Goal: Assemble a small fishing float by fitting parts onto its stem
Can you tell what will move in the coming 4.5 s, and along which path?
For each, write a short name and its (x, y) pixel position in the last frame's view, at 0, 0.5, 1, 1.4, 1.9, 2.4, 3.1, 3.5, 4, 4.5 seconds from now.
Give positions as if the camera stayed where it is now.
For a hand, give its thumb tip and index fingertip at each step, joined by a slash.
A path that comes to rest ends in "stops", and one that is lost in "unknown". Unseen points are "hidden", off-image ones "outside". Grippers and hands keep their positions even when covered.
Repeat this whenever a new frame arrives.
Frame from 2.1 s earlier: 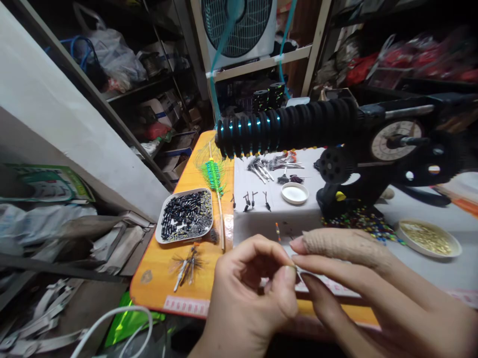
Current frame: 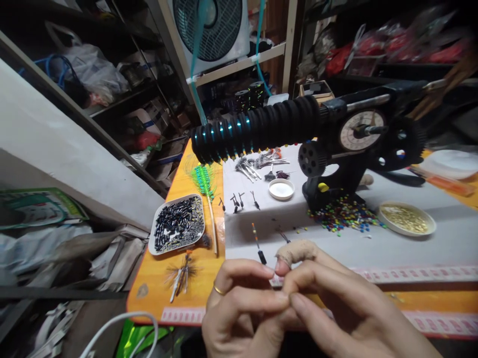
thin float stem rig with black sleeve and orange beads: (258, 247) (264, 245) (256, 247) (260, 245) (252, 235) (267, 232) (260, 233) (264, 233) (268, 233) (262, 231)
left hand: (298, 303)/(289, 305) (291, 300)/(285, 304) (281, 291)/(276, 303) (283, 288)/(275, 293) (266, 284)/(269, 287) (234, 273)/(242, 278) (227, 274)/(235, 280) (225, 272)/(234, 278) (226, 275)/(235, 281) (248, 291)/(247, 291)
right hand: (287, 285)/(282, 305) (292, 286)/(285, 312) (297, 294)/(280, 285) (302, 287)/(282, 285) (294, 277)/(290, 295) (268, 273)/(267, 284) (264, 276)/(265, 284) (271, 283)/(275, 286) unknown

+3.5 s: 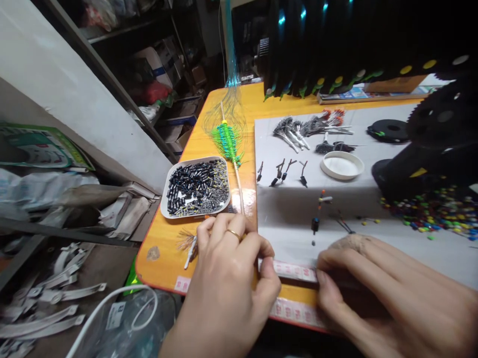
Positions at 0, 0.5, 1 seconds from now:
thin float stem rig with black sleeve and orange beads: (317, 216) (329, 218) (318, 213)
left hand: (257, 253)/(267, 262) (257, 256)/(270, 265) (292, 283)/(305, 290)

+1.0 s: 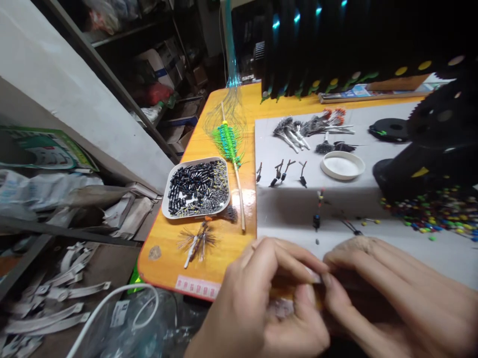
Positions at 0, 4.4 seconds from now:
thin float stem rig with black sleeve and orange beads: (317, 214) (376, 247)
left hand: (291, 282)/(303, 289) outside/(419, 294)

